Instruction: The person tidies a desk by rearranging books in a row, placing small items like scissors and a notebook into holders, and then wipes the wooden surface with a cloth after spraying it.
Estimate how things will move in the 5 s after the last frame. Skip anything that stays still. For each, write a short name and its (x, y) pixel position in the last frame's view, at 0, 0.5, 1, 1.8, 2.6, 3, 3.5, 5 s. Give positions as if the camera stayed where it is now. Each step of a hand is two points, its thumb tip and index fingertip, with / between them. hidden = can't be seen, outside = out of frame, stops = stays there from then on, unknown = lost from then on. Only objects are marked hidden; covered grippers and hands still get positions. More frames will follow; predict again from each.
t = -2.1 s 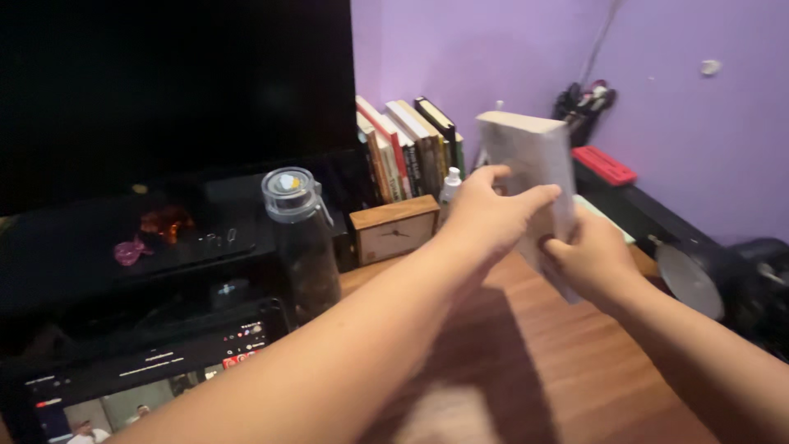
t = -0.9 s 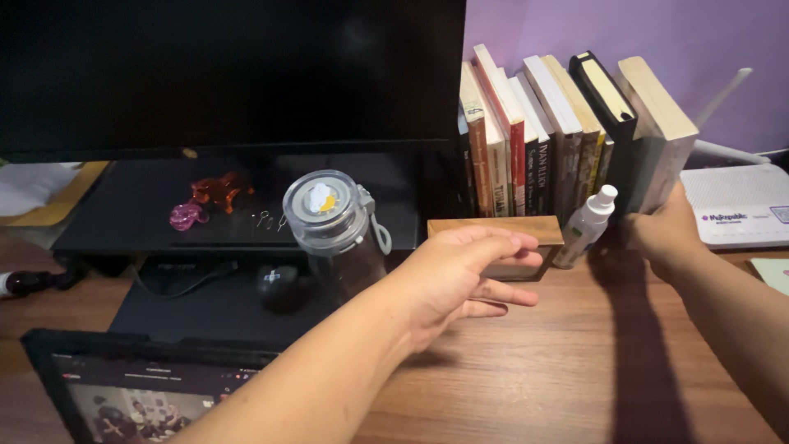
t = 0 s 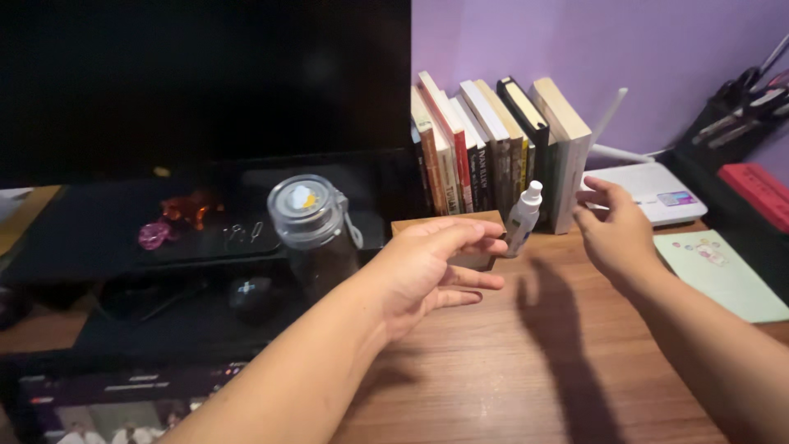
white book with a sketched woman on the cover: hidden hidden outside outside outside (389, 351) (598, 224) (560, 144)
left hand: (477, 225)/(500, 230) outside/(2, 232) outside outside outside (196, 273)/(279, 283) (628, 244)/(623, 241) (483, 221)/(500, 228)
right hand: (580, 214)/(590, 185) (135, 289)/(141, 288) outside outside outside (466, 227)/(455, 248) (603, 356)/(641, 264) (550, 218)/(571, 173)

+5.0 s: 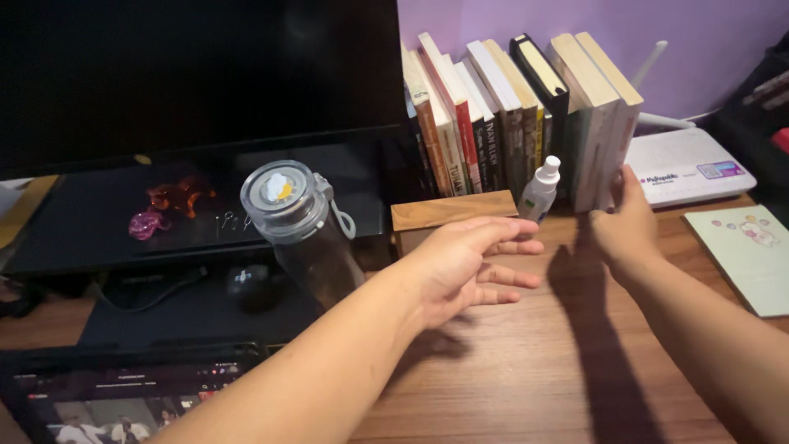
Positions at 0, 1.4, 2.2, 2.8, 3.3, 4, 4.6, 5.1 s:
blue and yellow beach-cover book: hidden outside outside outside outside outside (598, 291) (761, 196)
left hand: (512, 224)/(534, 230) outside outside outside outside outside/(434, 399) (616, 259)/(601, 261) (570, 240)/(572, 248)
right hand: (596, 212)/(625, 159) outside outside outside outside/(1, 321) (520, 343)/(512, 349) (641, 390)/(650, 279) (711, 261)/(737, 230)

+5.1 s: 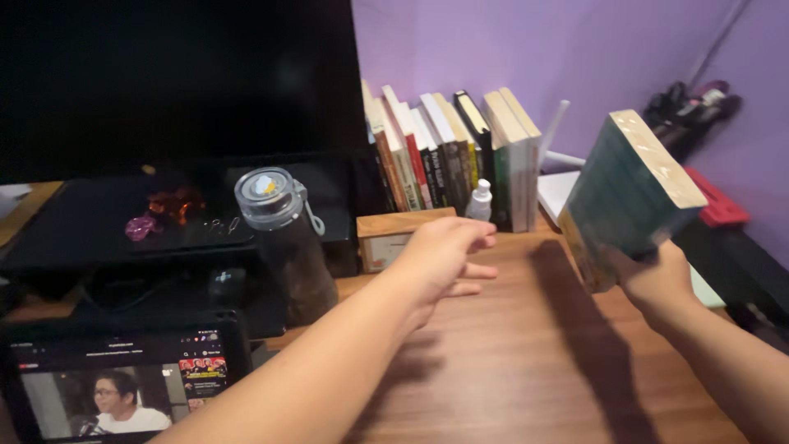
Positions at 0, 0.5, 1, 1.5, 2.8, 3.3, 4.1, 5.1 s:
blue and yellow beach-cover book: (626, 197) (564, 165) (546, 155) (538, 143) hidden (536, 149) stops
black tablet in a stand case: (121, 388) (121, 388) (121, 388) (121, 388) (128, 404) (213, 396) (644, 367) (691, 374)
left hand: (488, 224)/(494, 233) (439, 223)/(453, 229) (445, 226)/(455, 234) (437, 234)/(449, 241) outside outside (504, 392)/(501, 392) (521, 434)/(527, 378)
right hand: (601, 247)/(617, 225) (550, 216)/(559, 204) (543, 214)/(558, 193) (535, 194)/(540, 182) (251, 308)/(243, 309) (328, 304)/(310, 304) outside outside

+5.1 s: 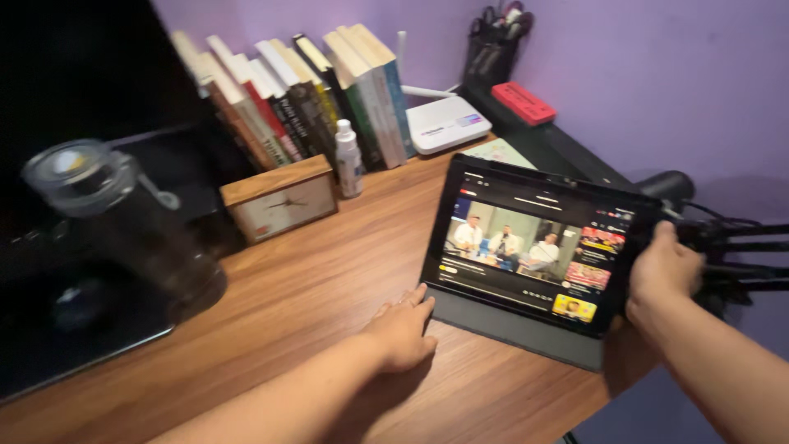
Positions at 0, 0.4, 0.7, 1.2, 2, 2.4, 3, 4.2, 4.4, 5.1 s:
black tablet in a stand case: (534, 249) (544, 219) stops
gray metal cup: outside outside outside outside outside outside outside outside outside (499, 406)
dark trigger spray bottle with a white label: outside outside outside outside outside outside outside outside outside (381, 398)
left hand: (429, 344)/(427, 298) (329, 370)/(331, 348) (94, 441)/(109, 423) outside outside outside outside outside outside (416, 401)/(424, 361)
right hand: (663, 222)/(657, 240) (434, 217)/(445, 217) (139, 331)/(144, 334) outside outside outside outside outside outside/(87, 363) (482, 411)/(510, 360)

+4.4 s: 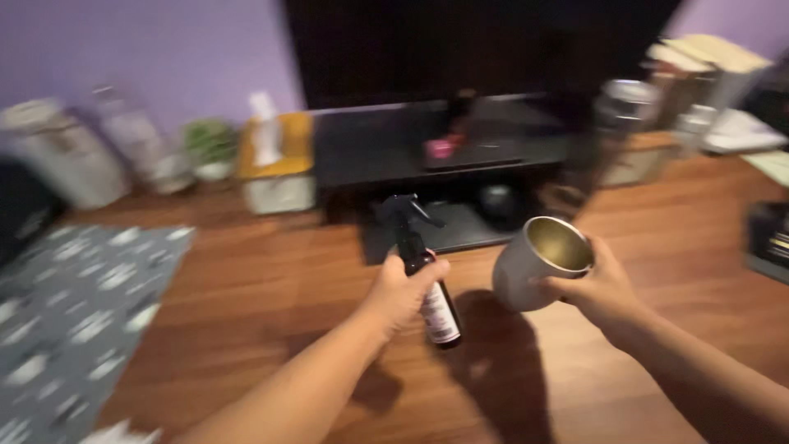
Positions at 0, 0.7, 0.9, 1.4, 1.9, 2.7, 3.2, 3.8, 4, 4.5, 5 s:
gray metal cup: (541, 263) outside outside outside outside hidden hidden hidden hidden hidden hidden
dark trigger spray bottle with a white label: (427, 276) outside outside outside outside hidden hidden hidden hidden hidden hidden
crumpled white tissue: (121, 435) (121, 435) (121, 435) (121, 435) (121, 435) (121, 435) outside (210, 409) (259, 388) (336, 391) (346, 372)
gray paw-print mat: (74, 321) (74, 321) (74, 321) (74, 321) (74, 321) (74, 321) (74, 321) (74, 321) (74, 321) (60, 372) (207, 315)
left hand: (443, 267)/(432, 258) outside outside outside outside (340, 343)/(335, 329) outside (200, 424)/(189, 384) outside/(91, 413) outside/(60, 436) outside/(220, 436)
right hand: (539, 283)/(561, 237) outside outside outside outside (493, 321)/(493, 322) (311, 393)/(316, 398) (213, 374)/(194, 378) (248, 372)/(235, 358) (326, 375)/(314, 359) (323, 331)/(320, 345)

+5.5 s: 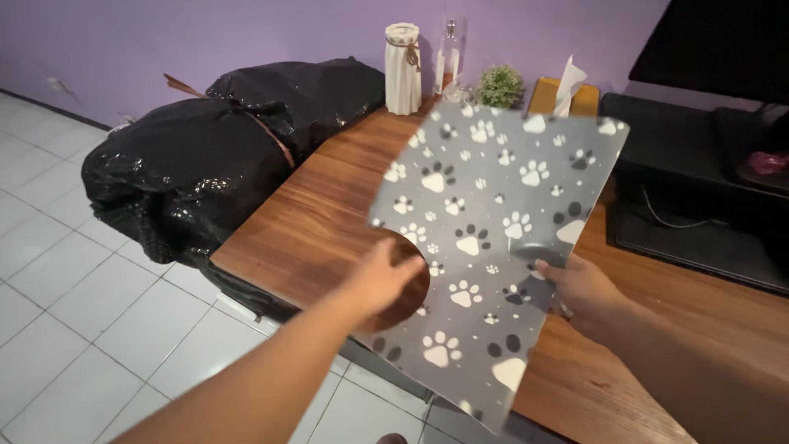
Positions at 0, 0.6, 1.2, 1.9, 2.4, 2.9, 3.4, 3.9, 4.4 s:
crumpled white tissue: (514, 266) (479, 224) (303, 130) (289, 143) hidden hidden hidden (256, 144) (259, 133)
gray paw-print mat: (481, 241) (394, 190) (249, 119) (241, 129) (247, 121) (252, 125) (251, 133) (244, 128) (236, 104)
left hand: (422, 260)/(396, 242) (364, 214)/(367, 209) (214, 120)/(215, 127) (225, 107)/(217, 76) (251, 148)/(250, 112) (261, 162)/(257, 132) (255, 164)/(252, 134) (241, 160)/(234, 134) (238, 127)/(242, 123)
right hand: (538, 262)/(530, 259) (456, 193)/(446, 199) (303, 120)/(303, 125) (289, 136)/(292, 145) (270, 133)/(291, 87) (275, 156)/(290, 124) (285, 150)/(303, 126) (268, 152)/(281, 141) (287, 123)/(297, 130)

